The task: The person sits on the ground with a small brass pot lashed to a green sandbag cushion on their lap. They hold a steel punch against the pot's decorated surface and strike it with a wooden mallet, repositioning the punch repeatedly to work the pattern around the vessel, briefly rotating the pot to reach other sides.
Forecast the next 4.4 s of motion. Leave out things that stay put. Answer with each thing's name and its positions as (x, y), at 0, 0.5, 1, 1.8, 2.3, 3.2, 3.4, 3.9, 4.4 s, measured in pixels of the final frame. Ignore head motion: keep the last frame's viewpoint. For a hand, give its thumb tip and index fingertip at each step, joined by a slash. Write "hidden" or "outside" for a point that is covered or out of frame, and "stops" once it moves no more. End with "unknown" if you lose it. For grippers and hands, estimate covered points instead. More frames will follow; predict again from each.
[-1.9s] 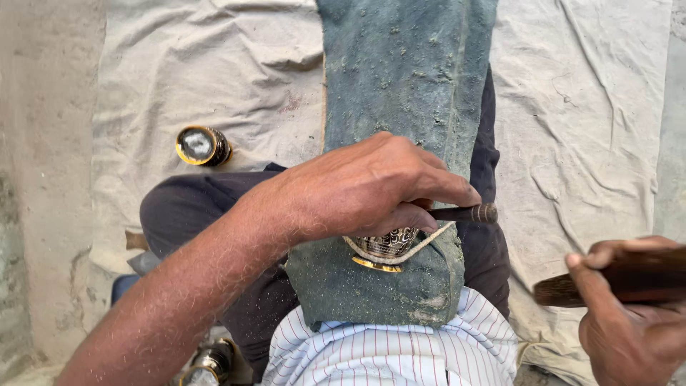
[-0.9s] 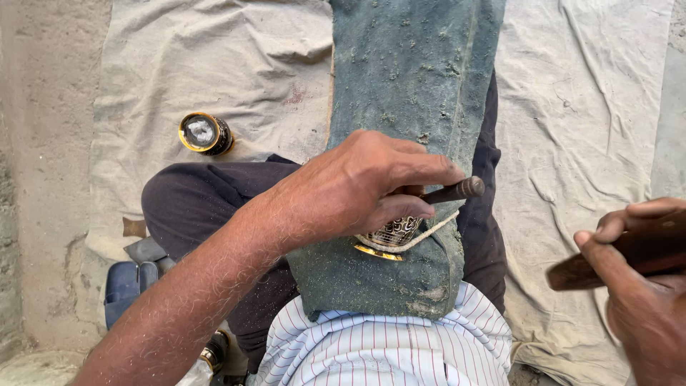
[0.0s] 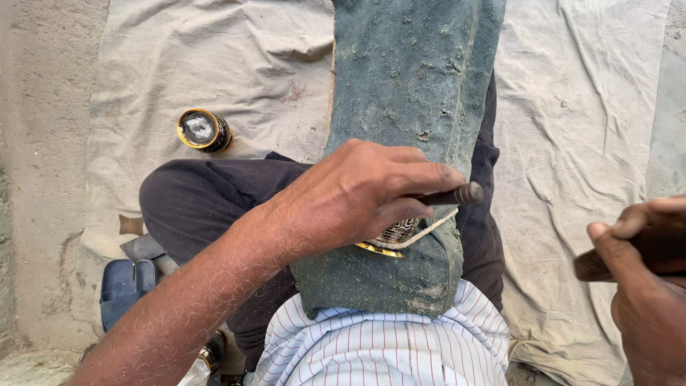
steel punch: (450, 196) (439, 185) (443, 204) (452, 200) (357, 178) (399, 177) (430, 198) (432, 200) (427, 195)
wooden mallet: (643, 253) (649, 229) (568, 207) (652, 255) (494, 203) (634, 228) (648, 153) (545, 199) (532, 189)
left hand: (430, 220)/(461, 181) (423, 218)/(443, 169) (422, 224)/(449, 183) (431, 224)/(456, 182) (363, 204)/(363, 160) (421, 201)/(407, 162) (438, 208)/(431, 174) (440, 214)/(438, 166) (434, 213)/(431, 163)
right hand: (603, 230)/(632, 217) (592, 238)/(621, 217) (594, 246)/(602, 220) (600, 226)/(622, 221) (451, 266)/(457, 224) (551, 249)/(578, 199) (578, 250)/(599, 199) (602, 235)/(610, 174) (585, 227)/(597, 163)

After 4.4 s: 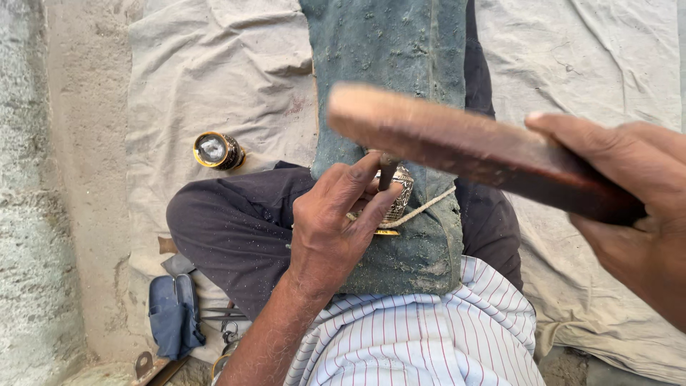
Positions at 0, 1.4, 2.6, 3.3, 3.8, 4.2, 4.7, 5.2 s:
steel punch: (386, 176) (395, 171) (386, 174) (392, 179) (397, 183) (397, 183) (399, 189) (399, 193)
wooden mallet: (488, 155) (501, 114) (624, 140) (589, 141) (581, 156) (635, 130) (560, 190) (549, 200)
left hand: (397, 192)/(383, 146) (396, 198)/(396, 151) (390, 200)/(389, 152) (389, 206)/(392, 160) (389, 209)/(398, 162) (388, 208)/(399, 164) (386, 213)/(403, 166) (388, 216)/(404, 173)
right hand: (546, 184)/(540, 119) (521, 200)/(524, 124) (528, 205)/(549, 170) (617, 207)/(622, 174) (588, 225)/(598, 188) (595, 220)/(592, 183) (605, 241)/(602, 195) (596, 240)/(606, 194)

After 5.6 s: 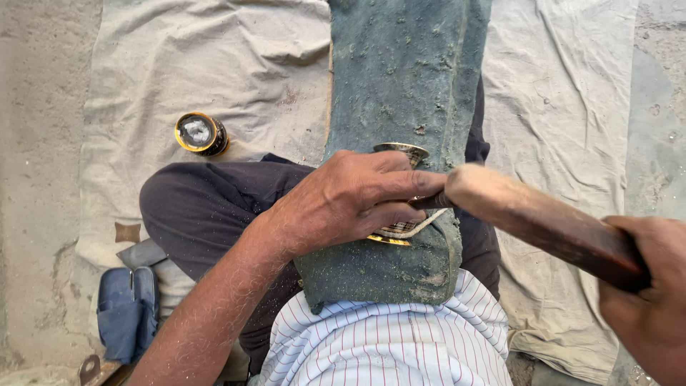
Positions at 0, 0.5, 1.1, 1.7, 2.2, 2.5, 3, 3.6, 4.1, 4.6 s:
steel punch: (431, 202) (451, 188) (452, 197) (432, 192) (266, 186) (231, 181) (424, 149) (435, 164) (396, 135) (403, 151)
wooden mallet: (549, 225) (642, 231) (605, 232) (654, 260) (593, 294) (584, 279) (584, 190) (613, 236) (635, 150) (547, 132)
left hand: (418, 218)/(452, 178) (433, 214)/(465, 169) (424, 214)/(463, 182) (418, 214)/(445, 170) (277, 206)/(266, 173) (250, 199)/(232, 174) (419, 182)/(433, 134) (418, 190)/(445, 148) (400, 167)/(400, 125) (403, 183)/(414, 134)
right hand: (587, 255)/(605, 242) (546, 279)/(579, 251) (540, 283)/(566, 267) (565, 270)/(584, 256) (519, 276)/(550, 266) (489, 263)/(513, 254) (503, 235)/(526, 208) (570, 219)/(577, 200) (594, 204)/(601, 199) (605, 182)/(605, 178)

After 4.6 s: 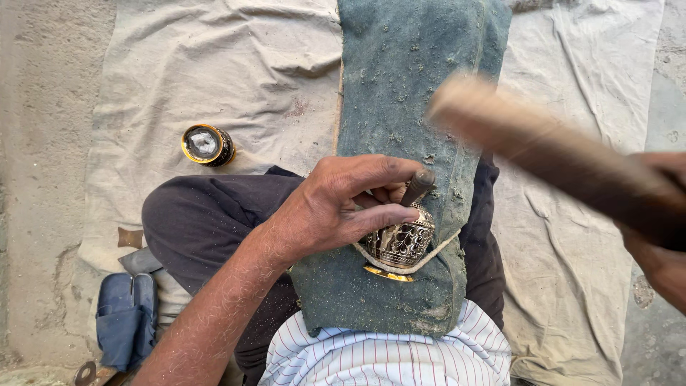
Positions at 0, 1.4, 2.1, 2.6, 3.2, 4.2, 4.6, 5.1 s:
steel punch: (415, 190) (409, 200) (420, 196) (421, 203) (426, 179) (391, 195) (357, 176) (438, 179)
wooden mallet: (563, 161) (578, 163) (524, 154) (517, 178) (561, 128) (496, 190) (446, 153) (529, 184)
left hand: (413, 222)/(427, 173) (430, 222)/(417, 189) (435, 216)/(427, 173) (432, 222)/(429, 184) (438, 209)/(428, 157) (390, 214)/(386, 174) (379, 182)/(372, 160) (431, 209)/(433, 172)
right hand: (622, 218)/(622, 214) (598, 237)/(612, 211) (600, 199)/(613, 166) (615, 226)/(607, 175) (642, 221)/(633, 156) (607, 239)/(590, 202) (505, 206)/(504, 179) (593, 226)/(597, 179)

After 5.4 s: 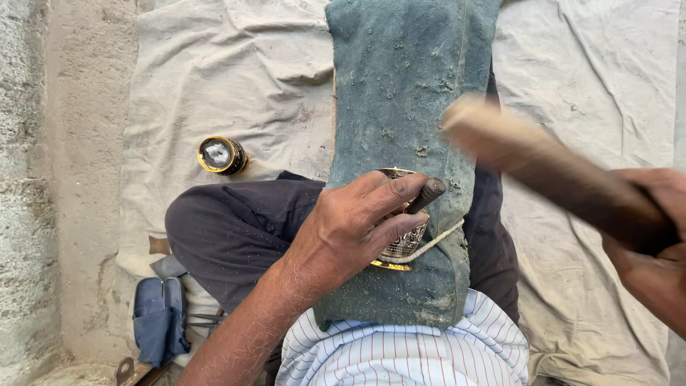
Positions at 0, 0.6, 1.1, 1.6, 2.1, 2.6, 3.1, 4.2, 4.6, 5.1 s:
steel punch: (423, 198) (436, 189) (454, 189) (435, 184) (414, 208) (390, 186) (403, 199) (409, 198) (429, 210) (429, 205)
wooden mallet: (560, 175) (667, 181) (523, 174) (546, 176) (499, 178) outside (672, 192) (563, 145) (684, 214) (612, 186)
left hand: (419, 227)/(424, 180) (430, 219)/(439, 168) (435, 216)/(454, 172) (428, 216)/(431, 173) (412, 227)/(419, 186) (399, 198)/(395, 164) (411, 228)/(403, 183) (417, 227)/(406, 179) (419, 238)/(429, 192) (423, 236)/(435, 187)
right hand: (611, 236)/(606, 198) (593, 228)/(598, 215) (570, 218)/(577, 196) (620, 222)/(609, 185) (624, 229)/(604, 187) (631, 179)/(656, 138) (634, 199)/(676, 112) (619, 211)/(613, 182) (611, 223)/(627, 199) (600, 257)/(611, 181)

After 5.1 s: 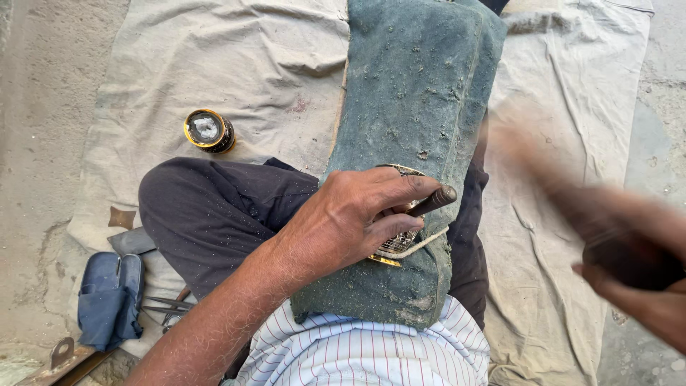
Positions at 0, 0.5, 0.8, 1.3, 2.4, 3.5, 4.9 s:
steel punch: (431, 202) (394, 38) (407, 183) (376, 148) (469, 218) (469, 229) (469, 241)
wooden mallet: (584, 209) (587, 216) (466, 247) (460, 277) (513, 290) (567, 295) (558, 330)
left hand: (421, 231)/(439, 185) (407, 54)/outside (398, 214)/(418, 161) (374, 174)/(379, 142) (448, 244)/(473, 209) (441, 244)/(469, 224) (433, 253)/(485, 232)
right hand: (567, 272)/(583, 204) (526, 233)/(561, 211) (446, 285)/(460, 257) (449, 279)/(460, 243) (477, 327)/(490, 295) (492, 329)/(518, 315) (479, 346)/(499, 331)

